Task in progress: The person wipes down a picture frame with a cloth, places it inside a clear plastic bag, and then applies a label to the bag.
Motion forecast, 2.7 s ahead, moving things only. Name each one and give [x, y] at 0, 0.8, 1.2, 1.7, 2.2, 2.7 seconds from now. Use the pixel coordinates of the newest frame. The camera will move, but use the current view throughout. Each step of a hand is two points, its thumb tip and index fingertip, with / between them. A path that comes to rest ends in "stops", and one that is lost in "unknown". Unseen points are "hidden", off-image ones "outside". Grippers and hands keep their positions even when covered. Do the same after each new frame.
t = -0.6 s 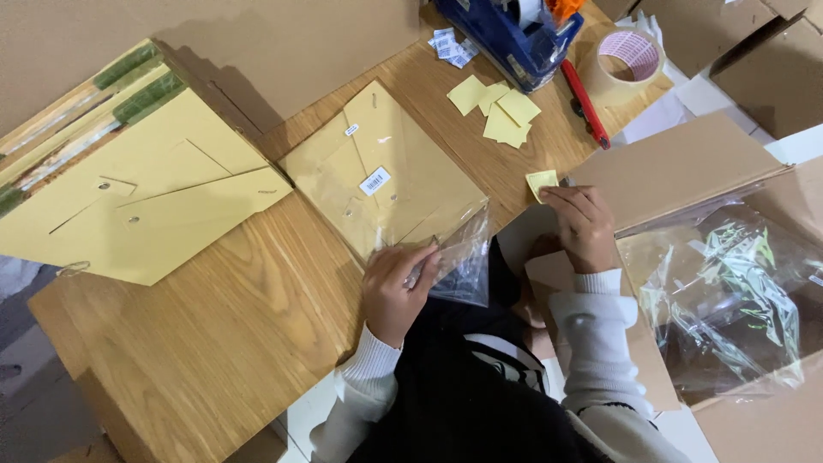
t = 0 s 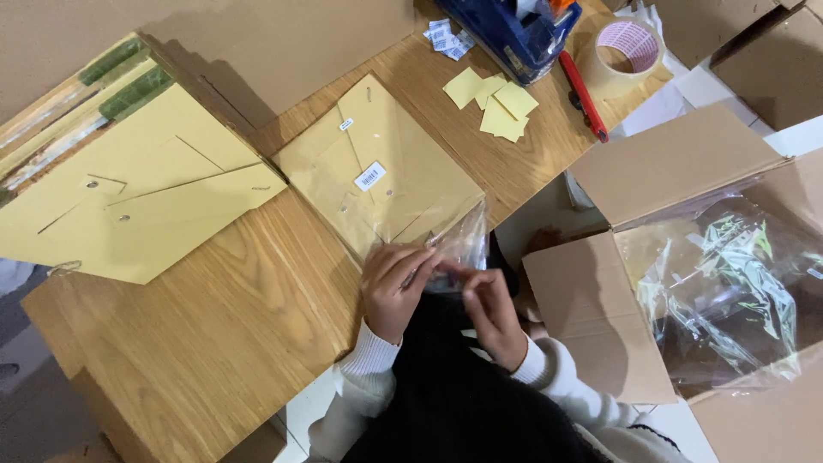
small yellow label: [510, 199] [468, 224] [472, 223] [470, 227] [477, 232] [472, 224]
left hand: [436, 252]/[435, 246] [450, 268]/[451, 261] stops
right hand: [467, 296]/[467, 295] [484, 241]/[475, 230] [485, 231]/[483, 223] [482, 238]/[485, 231] [483, 246]/[483, 240] [479, 247]/[471, 231]

